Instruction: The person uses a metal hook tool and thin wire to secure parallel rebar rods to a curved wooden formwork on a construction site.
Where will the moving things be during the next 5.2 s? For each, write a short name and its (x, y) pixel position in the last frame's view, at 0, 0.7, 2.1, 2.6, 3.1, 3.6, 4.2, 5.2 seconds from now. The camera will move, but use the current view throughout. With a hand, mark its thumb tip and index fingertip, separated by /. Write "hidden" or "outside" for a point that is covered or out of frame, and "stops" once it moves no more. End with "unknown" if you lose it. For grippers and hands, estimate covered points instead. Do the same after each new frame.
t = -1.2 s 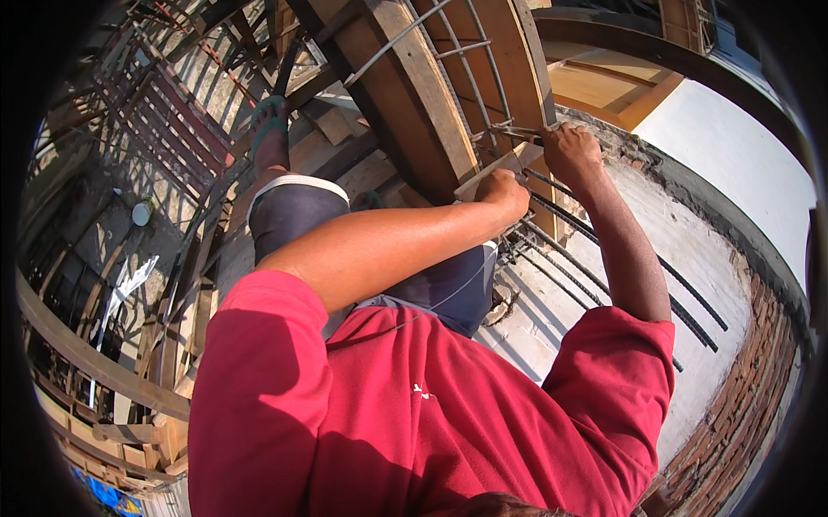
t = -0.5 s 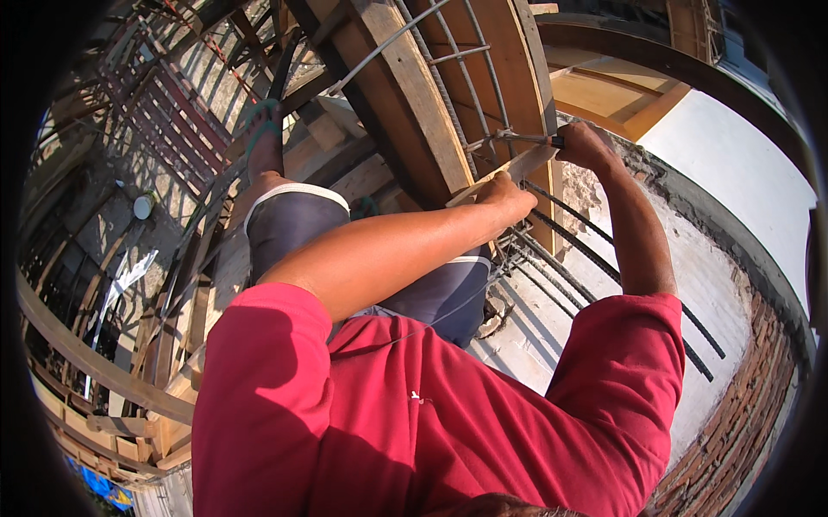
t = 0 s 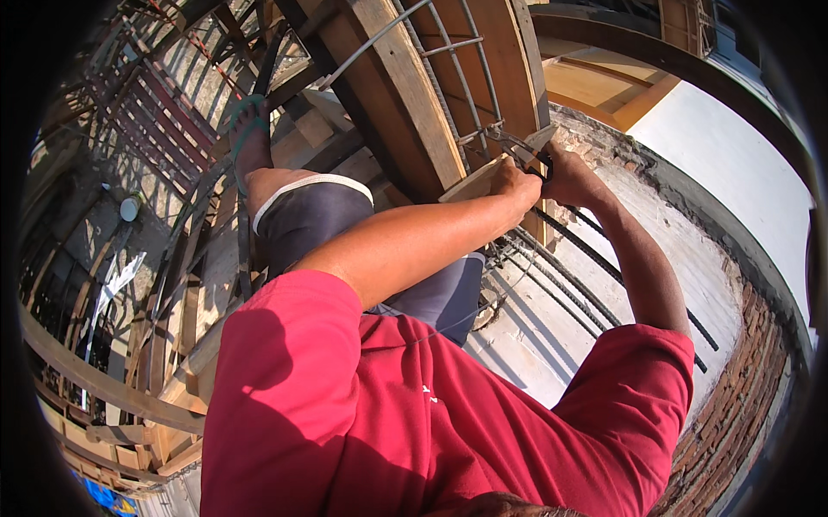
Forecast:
metal wire-tying pliers with dark handles: (529, 153) (531, 141) (536, 136) (529, 138) (529, 137) (527, 153) (494, 172) (500, 170)
thin tie wire: hidden hidden hidden (432, 272) hidden hidden hidden (428, 221)
left hand: (532, 181)/(517, 166) (537, 178)/(518, 170) (547, 172)/(523, 164) (525, 171)/(518, 161) (528, 171)/(527, 170) (534, 165)/(531, 173) (499, 175)/(492, 186) (522, 163)/(513, 181)
right hand: (543, 184)/(544, 156) (553, 157)/(554, 152) (564, 146)/(561, 138) (550, 160)/(537, 122) (562, 144)/(562, 145) (527, 184)/(533, 187) (477, 194)/(478, 200) (499, 188)/(510, 200)

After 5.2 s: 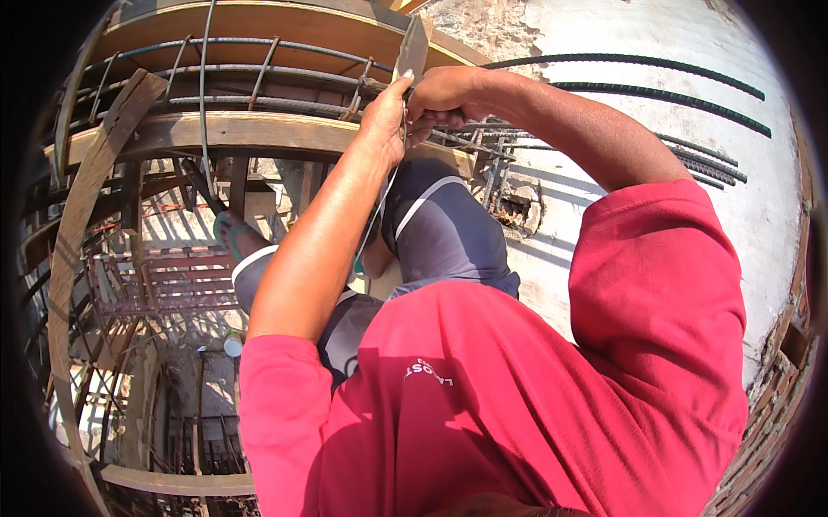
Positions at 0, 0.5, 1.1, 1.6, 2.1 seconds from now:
metal wire-tying pliers with dark handles: (396, 103) (394, 101) (389, 96) (407, 92) (425, 90)
thin tie wire: (387, 191) (388, 201) (370, 204) (400, 192) (433, 129)
left hand: (411, 77)/(425, 96) (411, 86)/(422, 113) (405, 94)/(409, 116) (422, 84)/(432, 91) (422, 75)/(429, 92)
right hand: (407, 117)/(423, 117) (406, 121)/(415, 123) (399, 119)/(396, 123) (437, 124)/(442, 103) (425, 107)/(437, 119)

